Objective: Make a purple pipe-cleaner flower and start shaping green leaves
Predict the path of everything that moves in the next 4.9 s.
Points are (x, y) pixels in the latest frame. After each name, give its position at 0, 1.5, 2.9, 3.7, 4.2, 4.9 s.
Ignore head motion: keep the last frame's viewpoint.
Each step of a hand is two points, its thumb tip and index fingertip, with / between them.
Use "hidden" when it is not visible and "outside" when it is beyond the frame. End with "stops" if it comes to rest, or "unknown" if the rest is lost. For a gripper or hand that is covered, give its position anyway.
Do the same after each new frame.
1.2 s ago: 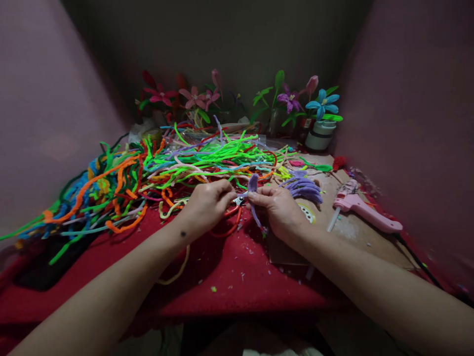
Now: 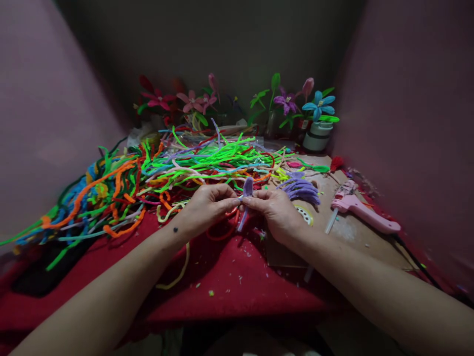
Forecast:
purple pipe-cleaner petal: (247, 196) (240, 209) (241, 206) (242, 207) (239, 203) (242, 198)
left hand: (245, 200)/(238, 206) (236, 197)/(239, 197) (243, 202)/(238, 212) (242, 201)/(244, 194) unknown
right hand: (241, 200)/(245, 206) (243, 217)/(244, 224) (239, 213)/(247, 221) (240, 212)/(246, 219) (238, 209)/(247, 218) (240, 205)/(246, 213)

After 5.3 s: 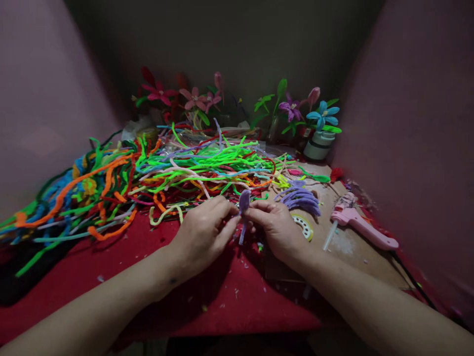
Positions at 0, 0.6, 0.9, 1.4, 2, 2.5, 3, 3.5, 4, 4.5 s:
purple pipe-cleaner petal: (244, 206) (243, 207) (244, 208) (241, 208) (240, 209) (242, 207) (238, 214) (238, 214) (237, 214) (238, 210)
left hand: (238, 218)/(240, 218) (245, 219)/(244, 214) (246, 214)/(241, 223) (239, 214)/(233, 224) (235, 215)/(230, 224) (236, 213)/(232, 222) (237, 219)/(233, 228) (235, 219)/(232, 227) (238, 219)/(235, 225) (236, 214)/(227, 222)
right hand: (243, 213)/(245, 219) (247, 205)/(246, 208) (248, 204)/(245, 210) (249, 205)/(240, 211) (249, 203)/(247, 218) (255, 192)/(251, 212) (244, 213)/(238, 217) (247, 212)/(242, 218) (246, 212)/(242, 218) (243, 203)/(240, 212)

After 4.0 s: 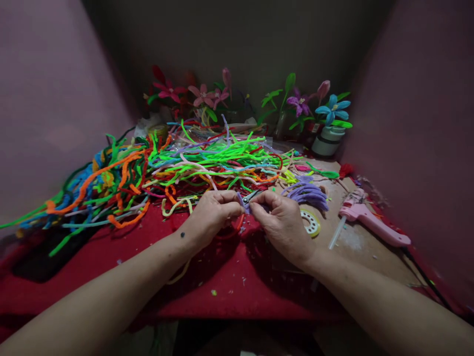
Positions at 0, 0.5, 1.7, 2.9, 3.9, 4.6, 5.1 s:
purple pipe-cleaner petal: (245, 206) (246, 202) (246, 206) (251, 207) (247, 207) (246, 214) (246, 216)
left hand: (246, 211)/(243, 216) (243, 205)/(235, 213) (240, 194)/(242, 206) (248, 222)/(251, 224) (243, 213)/(243, 217) (241, 198)/(244, 223) (245, 224)/(244, 236)
right hand: (254, 204)/(249, 210) (250, 195)/(248, 204) (249, 207)/(257, 218) (250, 206)/(254, 216) (252, 207)/(247, 211) (251, 213)/(247, 218) (254, 217)/(247, 221)

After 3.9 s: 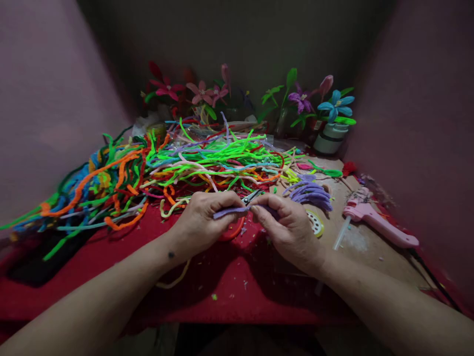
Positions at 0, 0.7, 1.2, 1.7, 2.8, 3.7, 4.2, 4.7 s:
purple pipe-cleaner petal: (247, 209) (247, 217) (247, 218) (258, 198) (305, 158) (308, 168) stops
left hand: (244, 214)/(244, 218) (242, 199)/(245, 225) (246, 227)/(245, 239) (255, 217)/(249, 232) (293, 167)/(284, 179) (295, 173)/(288, 179) (295, 174)/(291, 168) (297, 186)/(291, 186)
right hand: (253, 209)/(248, 213) (252, 215)/(248, 220) (255, 219)/(248, 224) (249, 207)/(247, 209) (234, 268)/(253, 259) (251, 233)/(260, 233) (251, 235)/(261, 234) (253, 230)/(260, 232)

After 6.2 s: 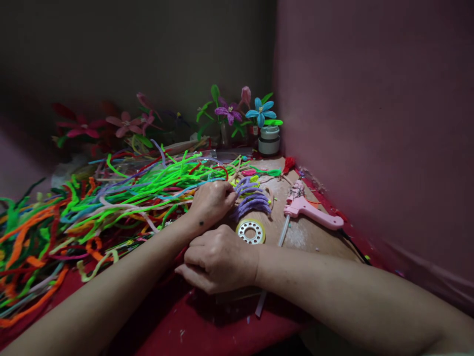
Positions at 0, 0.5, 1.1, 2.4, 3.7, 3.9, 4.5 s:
bunch of purple pipe-cleaner petals: (248, 191) (241, 184) (246, 183) (253, 193) (255, 195) stops
left hand: (237, 192)/(234, 197) (234, 187)/(228, 197) (237, 188)/(229, 197) (246, 207)/(245, 206) (245, 214)/(247, 213) (244, 211)/(246, 212) (118, 193)/(128, 194)
right hand: (175, 274)/(194, 269) (174, 273)/(195, 269) (169, 279)/(194, 268) (174, 276)/(193, 272) (175, 279)/(195, 274) (176, 276)/(194, 274) (205, 194)/(209, 207)

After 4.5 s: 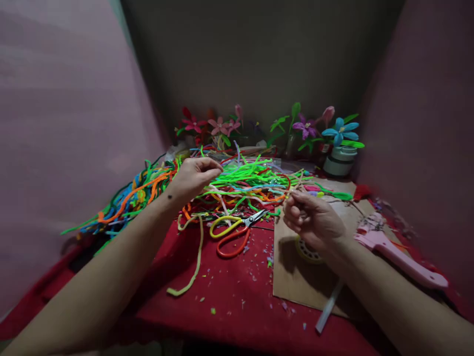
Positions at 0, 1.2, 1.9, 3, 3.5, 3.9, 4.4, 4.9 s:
long purple pipe cleaner: (239, 156) (239, 156) (239, 156) (239, 156) (238, 156) (210, 121) (303, 161) (313, 198)
left hand: (224, 174)/(226, 176) (215, 193)/(215, 193) (205, 173)/(207, 174) (199, 156)/(202, 155) (214, 178)/(219, 177) (196, 143)/(197, 143) (271, 187)/(269, 187) (290, 210)/(287, 210)
right hand: (291, 193)/(291, 204) (235, 232)/(249, 250) (237, 234)/(246, 249) (238, 231)/(247, 248) (237, 232)/(246, 248) (239, 233)/(246, 248) (235, 249)/(245, 261) (233, 254)/(232, 262)

